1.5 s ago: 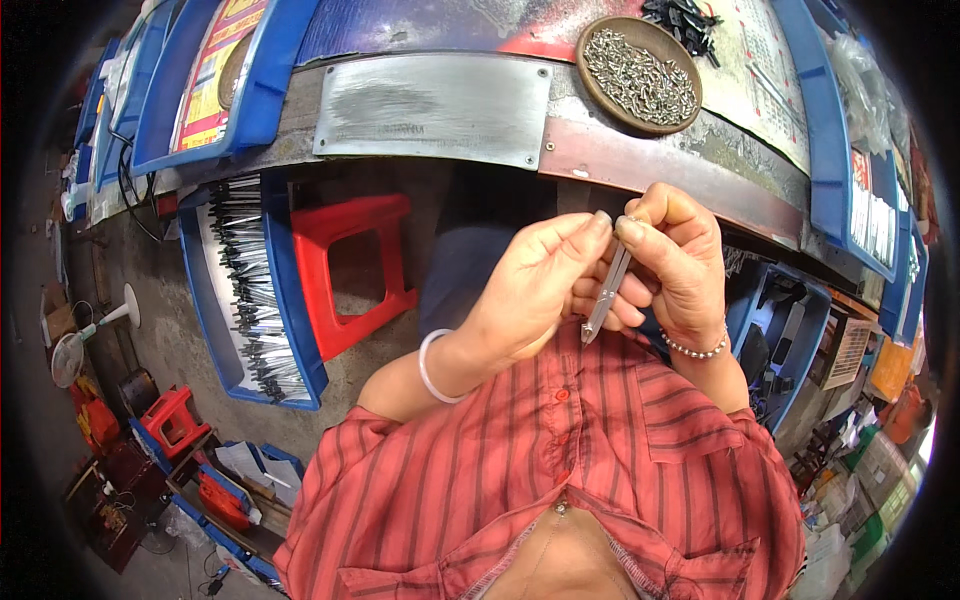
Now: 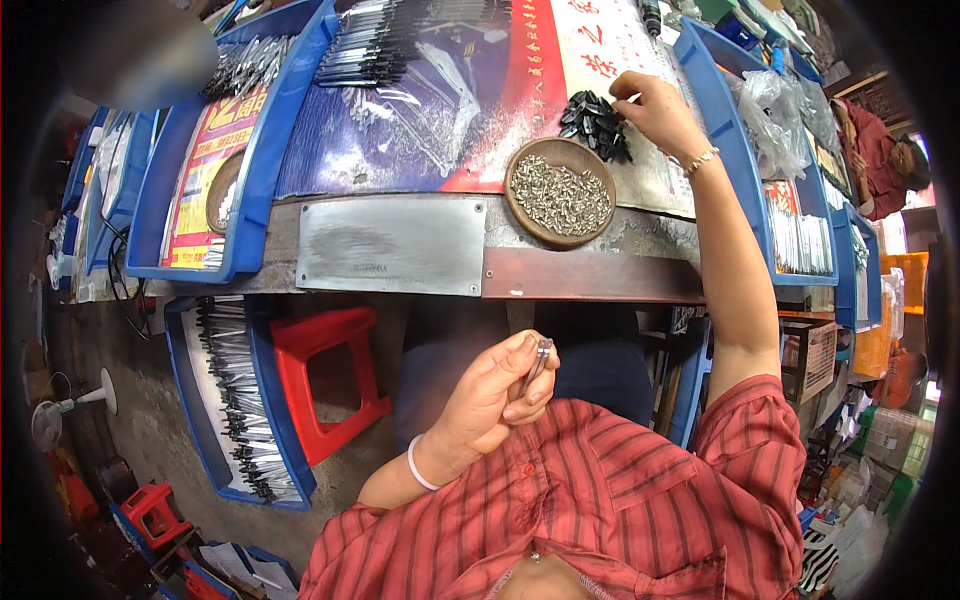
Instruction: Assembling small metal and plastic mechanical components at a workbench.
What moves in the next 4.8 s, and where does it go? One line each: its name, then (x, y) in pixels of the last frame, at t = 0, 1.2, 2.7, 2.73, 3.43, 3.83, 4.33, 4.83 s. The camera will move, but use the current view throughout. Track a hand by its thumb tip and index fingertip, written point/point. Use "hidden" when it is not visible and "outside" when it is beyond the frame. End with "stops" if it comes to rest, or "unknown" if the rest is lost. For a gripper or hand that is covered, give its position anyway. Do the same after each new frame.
silver metal compass legs: (537, 364) (554, 372) (546, 375) (546, 376) (541, 381) stops
black plastic compass head: hidden (632, 99) (554, 341) (555, 343) (553, 347) stops
left hand: (526, 339)/(550, 363) (545, 347)/(568, 372) (533, 346)/(567, 357) (533, 347)/(567, 359) (528, 342)/(561, 362) (518, 343)/(552, 364) stops
right hand: (623, 102)/(620, 91) (641, 94)/(635, 83) (568, 305)/(542, 328) (567, 311)/(542, 333) (525, 308)/(525, 300) (501, 306)/(504, 299) (498, 295)/(502, 287) (540, 383)/(529, 369)

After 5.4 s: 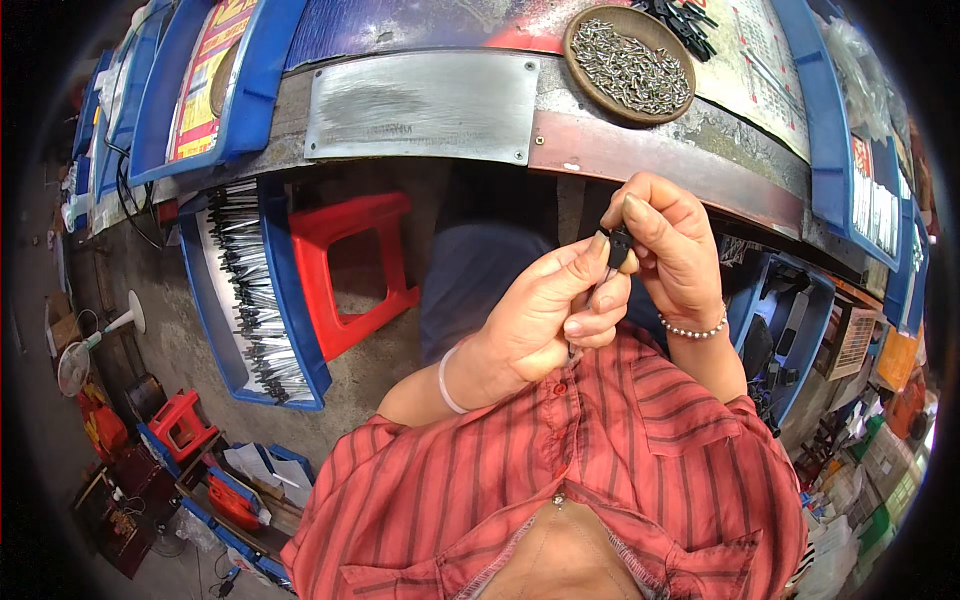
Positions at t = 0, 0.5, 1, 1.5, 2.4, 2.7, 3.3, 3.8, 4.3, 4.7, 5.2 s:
silver metal compass legs: (595, 292) (596, 276) (602, 257) (602, 233) (577, 209) (571, 204) (578, 209) (588, 216) (590, 233) (594, 237) (609, 260)
black plastic compass head: (618, 247) (610, 235) (619, 215) (620, 190) (597, 160) (585, 156) (591, 165) (603, 171) (613, 181) (616, 183) (633, 211)
small silver screw: hidden hidden hidden hidden hidden hidden (636, 52) (653, 162) (621, 183) (615, 191) (631, 219)
left hand: (595, 240)/(629, 266) (582, 230)/(620, 251) (587, 204)/(623, 236) (587, 171)/(634, 210) (555, 145)/(609, 180) (546, 142)/(599, 176) (552, 155)/(608, 177) (569, 161)/(618, 183) (574, 167)/(619, 199) (594, 182)/(610, 210) (602, 208)/(642, 218)
right hand: (633, 202)/(617, 222) (626, 189)/(613, 213) (630, 165)/(615, 193) (633, 142)/(614, 159) (634, 83)/(625, 91) (647, 67)/(650, 48) (649, 57)/(649, 44) (659, 173)/(664, 159) (634, 192)/(635, 177) (618, 209)/(629, 190) (626, 228)/(614, 208)

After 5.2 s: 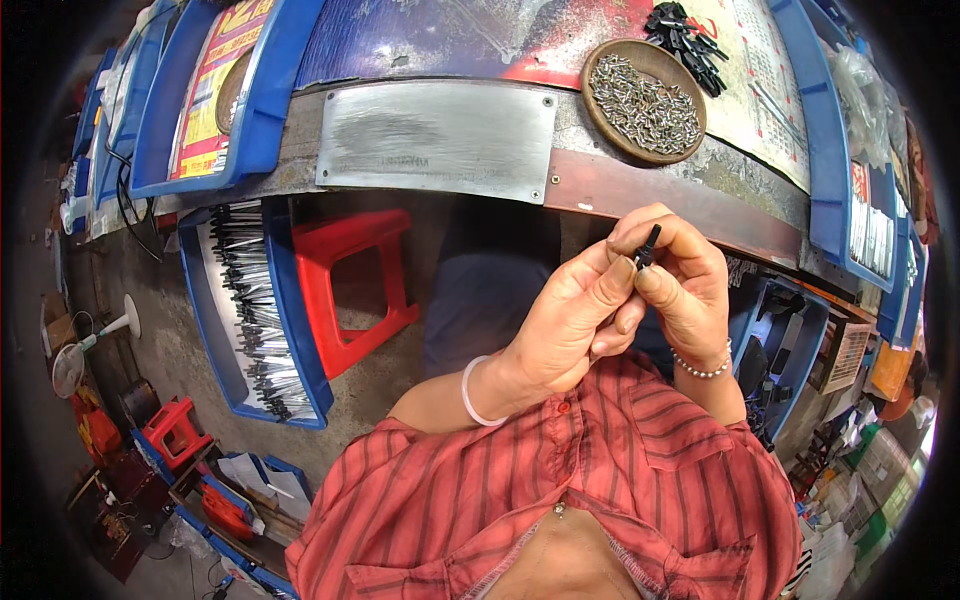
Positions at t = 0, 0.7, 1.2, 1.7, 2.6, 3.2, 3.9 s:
silver metal compass legs: (618, 300) (612, 313) (608, 309) (602, 307) (596, 288) (588, 294) (589, 286)
black plastic compass head: (643, 253) (641, 257) (629, 261) (625, 265) (613, 243) (608, 233) (610, 245)
small silver screw: hidden hidden hidden (658, 91) (620, 234) (603, 231) hidden
left hand: (615, 252)/(650, 258) (618, 272)/(640, 233) (598, 256)/(641, 279) (597, 261)/(633, 285) (581, 232)/(620, 250) (580, 234)/(612, 247) (583, 230)/(617, 235)
right hand: (636, 271)/(625, 250) (631, 280)/(623, 272) (679, 154)/(687, 126) (669, 96)/(674, 89) (634, 238)/(640, 249) (620, 243)/(626, 253) (651, 255)/(620, 217)

